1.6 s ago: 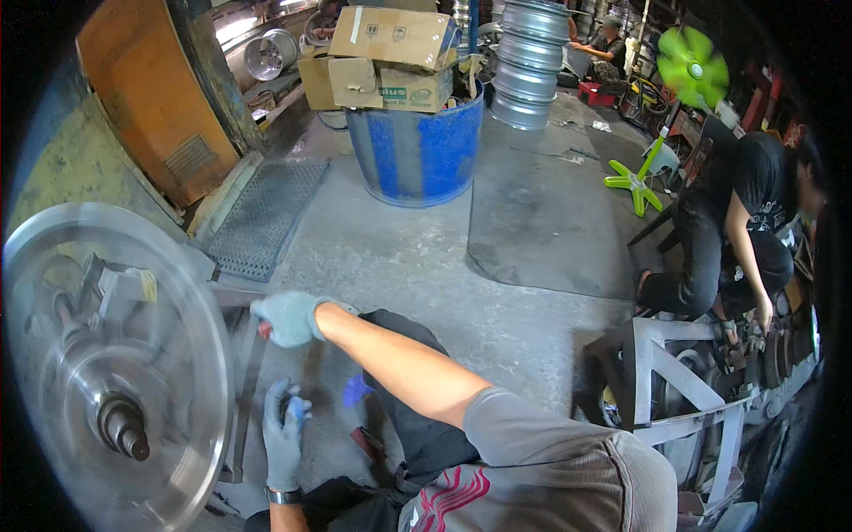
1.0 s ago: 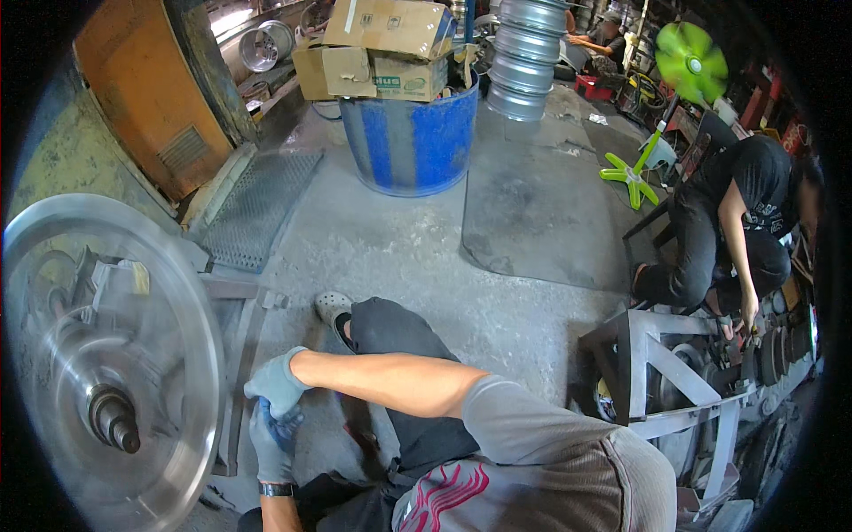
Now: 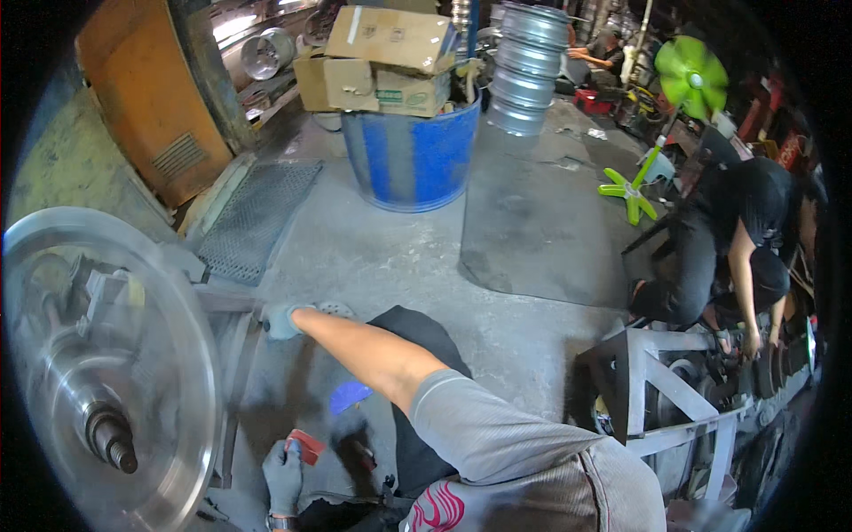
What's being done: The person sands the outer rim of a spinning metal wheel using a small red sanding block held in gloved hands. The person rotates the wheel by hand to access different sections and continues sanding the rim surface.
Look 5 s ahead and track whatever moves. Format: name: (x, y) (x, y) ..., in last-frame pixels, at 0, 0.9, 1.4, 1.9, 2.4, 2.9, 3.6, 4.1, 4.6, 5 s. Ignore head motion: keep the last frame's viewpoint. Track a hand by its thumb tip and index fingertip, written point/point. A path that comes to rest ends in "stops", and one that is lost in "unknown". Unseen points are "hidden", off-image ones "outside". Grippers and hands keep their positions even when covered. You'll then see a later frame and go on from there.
silver spoked metal wheel: (104, 379) (104, 379) (104, 379) (70, 394) (59, 405) (56, 407) (62, 393) (63, 385) (73, 386) (76, 382)
small red sanding block: (305, 446) (293, 524) (296, 502) (299, 477) (300, 469) (298, 473) (298, 475) stops
left hand: (295, 443)/(300, 452) (283, 519)/(284, 525) (289, 499)/(290, 505) (289, 472)/(287, 476) (293, 463)/(292, 468) (290, 470)/(292, 476) (289, 472)/(289, 473) (287, 473)/(288, 477) (282, 473)/(283, 479) (276, 473)/(279, 478)
right hand: (269, 333)/(270, 325) (145, 294)/(144, 282) (157, 291)/(156, 279) (174, 219)/(167, 255) (192, 239)/(174, 251) (187, 224)/(169, 229) (187, 231)/(169, 239) (168, 242)/(170, 259) (165, 244)/(161, 254) (166, 248)/(159, 249)

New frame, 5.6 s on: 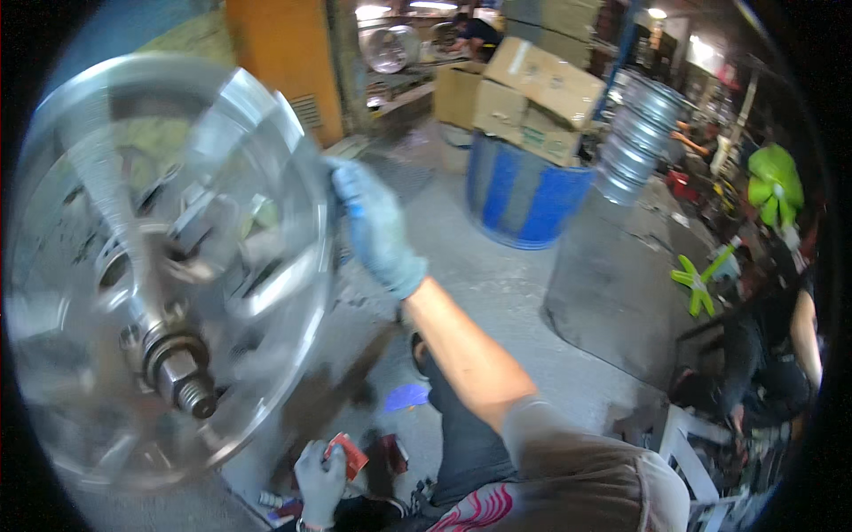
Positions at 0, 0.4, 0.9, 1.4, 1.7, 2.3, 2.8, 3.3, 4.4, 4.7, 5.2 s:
silver spoked metal wheel: (165, 286) (158, 292) (154, 294) (133, 313) (149, 292) (168, 283) (160, 289) (171, 284) (172, 276) stops
left hand: (337, 448)/(331, 458) (343, 448)/(338, 455) (344, 446)/(339, 450) (339, 447)/(334, 447) (344, 444)/(337, 440) stops
right hand: (343, 173)/(325, 167) (354, 134)/(321, 125) (347, 123)/(316, 109) (235, 38)/(215, 31) (314, 70)/(290, 67) (377, 210)/(346, 225) (366, 155)/(344, 147) (377, 212)/(356, 219) (382, 198)/(354, 210) (380, 208)/(352, 222) (385, 175)/(348, 184)

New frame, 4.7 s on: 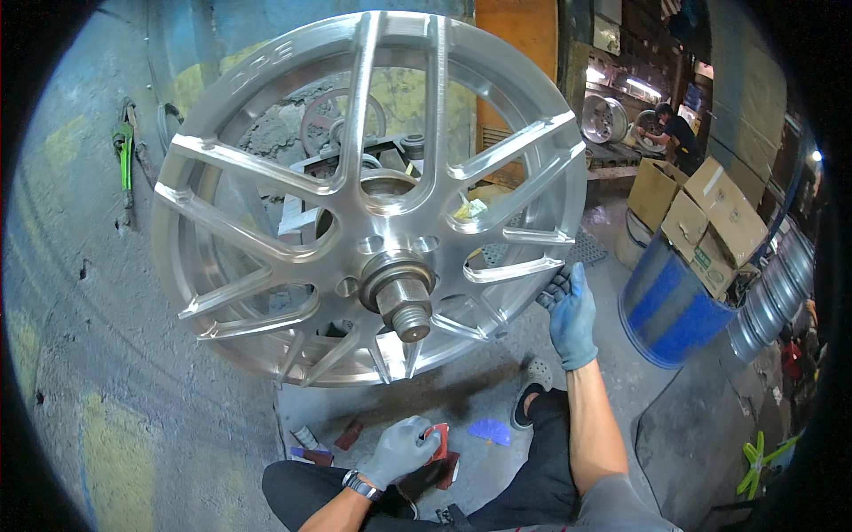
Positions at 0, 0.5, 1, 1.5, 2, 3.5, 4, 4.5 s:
silver spoked metal wheel: (381, 221) (384, 222) (385, 218) (387, 221) (388, 222) (395, 209) stops
right hand: (580, 263)/(552, 263) (599, 240)/(567, 232) (576, 261)/(549, 269) (581, 262)/(557, 263) (593, 253)/(563, 244) (574, 270)/(558, 272) (568, 275)/(552, 276) (546, 293)/(532, 292)

